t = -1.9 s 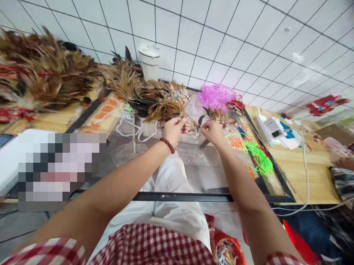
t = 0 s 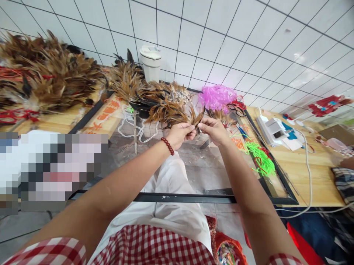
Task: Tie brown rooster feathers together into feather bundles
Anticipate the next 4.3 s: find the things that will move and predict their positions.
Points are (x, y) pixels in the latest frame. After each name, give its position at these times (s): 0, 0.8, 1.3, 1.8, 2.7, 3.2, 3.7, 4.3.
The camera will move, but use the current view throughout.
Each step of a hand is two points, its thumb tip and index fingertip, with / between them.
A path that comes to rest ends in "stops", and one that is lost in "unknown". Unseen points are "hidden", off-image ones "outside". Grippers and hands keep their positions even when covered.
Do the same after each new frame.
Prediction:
small bunch of brown and black feathers: (195, 119) (189, 116) (193, 118) (196, 119) (184, 111) (180, 111) (183, 112) (193, 117)
thin pale tying string: (197, 129) (198, 135) (199, 127) (199, 130) (197, 126) (190, 130) (197, 126) (197, 127)
left hand: (198, 127)/(196, 129) (196, 124)/(195, 127) (198, 127)/(199, 130) (200, 128)/(199, 132) (191, 117)/(191, 120) (186, 116)/(187, 120) (189, 119)/(190, 122) (196, 125)/(195, 129)
right hand: (199, 125)/(200, 126) (202, 155)/(205, 155) (199, 123)/(200, 126) (201, 124)/(201, 128) (202, 127)/(202, 127) (193, 138)/(191, 134) (201, 121)/(204, 124) (200, 122)/(201, 122)

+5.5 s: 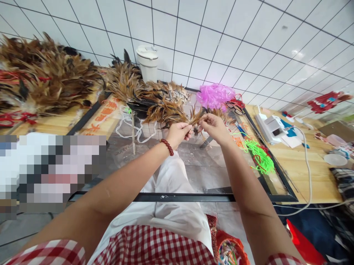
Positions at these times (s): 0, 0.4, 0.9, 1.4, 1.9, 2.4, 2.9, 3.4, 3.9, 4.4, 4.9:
small bunch of brown and black feathers: (195, 119) (190, 116) (192, 117) (184, 113) (187, 114) (192, 117) (194, 118) (199, 117) (186, 117) (194, 120) (184, 116)
thin pale tying string: (196, 128) (196, 127) (195, 128) (191, 134) (196, 127) (193, 127) (195, 129) (194, 126) (193, 126) (197, 128) (196, 130)
left hand: (193, 126)/(193, 130) (190, 122)/(191, 126) (192, 125)/(193, 129) (188, 121)/(190, 123) (190, 122)/(191, 126) (194, 125)/(193, 129) (195, 128)/(193, 132) (199, 128)/(199, 132) (193, 123)/(193, 125) (199, 129)/(199, 133) (190, 124)/(192, 125)
right hand: (198, 122)/(200, 123) (198, 124)/(199, 124) (194, 121)/(198, 125) (190, 141)/(195, 141) (198, 120)/(200, 122) (195, 124)/(195, 125) (194, 121)/(194, 129) (193, 123)/(196, 128) (188, 131)/(194, 108) (197, 121)/(197, 128) (202, 137)/(203, 138)

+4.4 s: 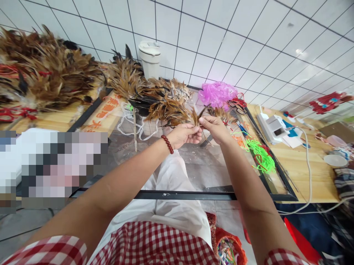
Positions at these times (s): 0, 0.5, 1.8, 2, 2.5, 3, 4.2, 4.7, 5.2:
small bunch of brown and black feathers: (196, 118) (186, 114) (200, 119) (211, 116) (219, 113) (210, 117) (186, 108) (190, 110) (195, 113)
left hand: (201, 127)/(201, 131) (192, 122)/(194, 123) (203, 129)/(200, 133) (205, 132)/(203, 137) (197, 123)/(198, 125) (201, 127)/(200, 130) (191, 115)/(190, 120) (192, 118)/(193, 122) (196, 121)/(196, 124)
right hand: (199, 119)/(199, 126) (204, 135)/(205, 136) (203, 126)/(201, 129) (203, 123)/(203, 126) (209, 118)/(211, 119) (198, 124)/(204, 127) (202, 124)/(203, 123) (202, 120)/(205, 122) (198, 118)/(203, 114)

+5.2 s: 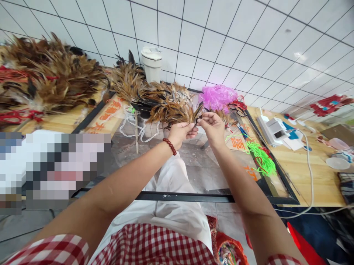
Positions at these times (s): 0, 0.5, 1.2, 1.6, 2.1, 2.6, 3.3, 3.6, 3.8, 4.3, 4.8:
small bunch of brown and black feathers: (195, 116) (182, 111) (184, 111) (196, 119) (197, 119) (187, 114) stops
thin pale tying string: (197, 124) (196, 125) (195, 130) (196, 130) (199, 131) (202, 132) (200, 125) (195, 125) (194, 123) stops
left hand: (196, 123)/(196, 127) (189, 118)/(189, 122) (189, 119)/(190, 123) (195, 128)/(195, 131) (196, 129)/(195, 133) (190, 122)/(190, 128) (190, 123)/(191, 127) (190, 123)/(193, 126) (192, 123)/(193, 126) (190, 122)/(192, 126) (193, 122)/(193, 126)
right hand: (198, 120)/(203, 116) (199, 125)/(199, 124) (200, 136)/(200, 136) (201, 131)/(200, 133) (212, 142)/(214, 139) (209, 131)/(205, 132) (201, 125)/(204, 128) (197, 122)/(198, 126) (194, 123)/(196, 126) (200, 120)/(201, 123) (195, 122)/(197, 125)

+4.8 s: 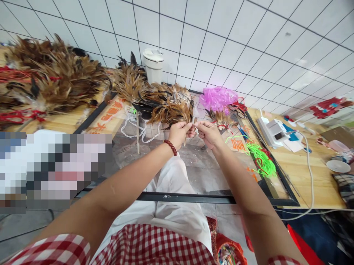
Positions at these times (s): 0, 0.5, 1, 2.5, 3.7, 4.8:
small bunch of brown and black feathers: (188, 115) (187, 114) (184, 114) (187, 118) (203, 119) (202, 134)
left hand: (194, 122)/(194, 127) (194, 122)/(194, 126) (192, 121)/(192, 125) (195, 123)/(194, 126) (202, 130)/(204, 133) (198, 124)/(198, 125)

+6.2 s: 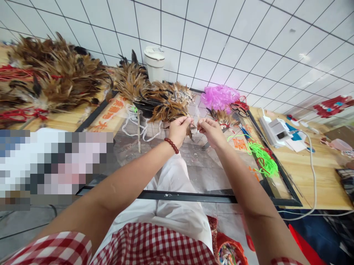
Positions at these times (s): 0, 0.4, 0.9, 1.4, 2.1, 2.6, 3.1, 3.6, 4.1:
thin pale tying string: (196, 118) (193, 121) (197, 118) (191, 123) (197, 124) (195, 124) (194, 125) (194, 125) (196, 123)
left hand: (192, 117)/(193, 120) (196, 118)/(195, 122) (197, 122)/(195, 130) (188, 114)/(189, 120) (196, 127)/(196, 133) (187, 111)/(187, 117) (194, 118)/(192, 124) (195, 121)/(196, 127) (194, 122)/(195, 127)
right hand: (198, 120)/(199, 125) (192, 123)/(195, 130) (197, 121)/(199, 125) (196, 133)/(194, 131) (199, 126)/(198, 126) (207, 129)/(197, 127) (206, 130)/(197, 129) (198, 129)/(195, 131) (201, 125)/(200, 117)

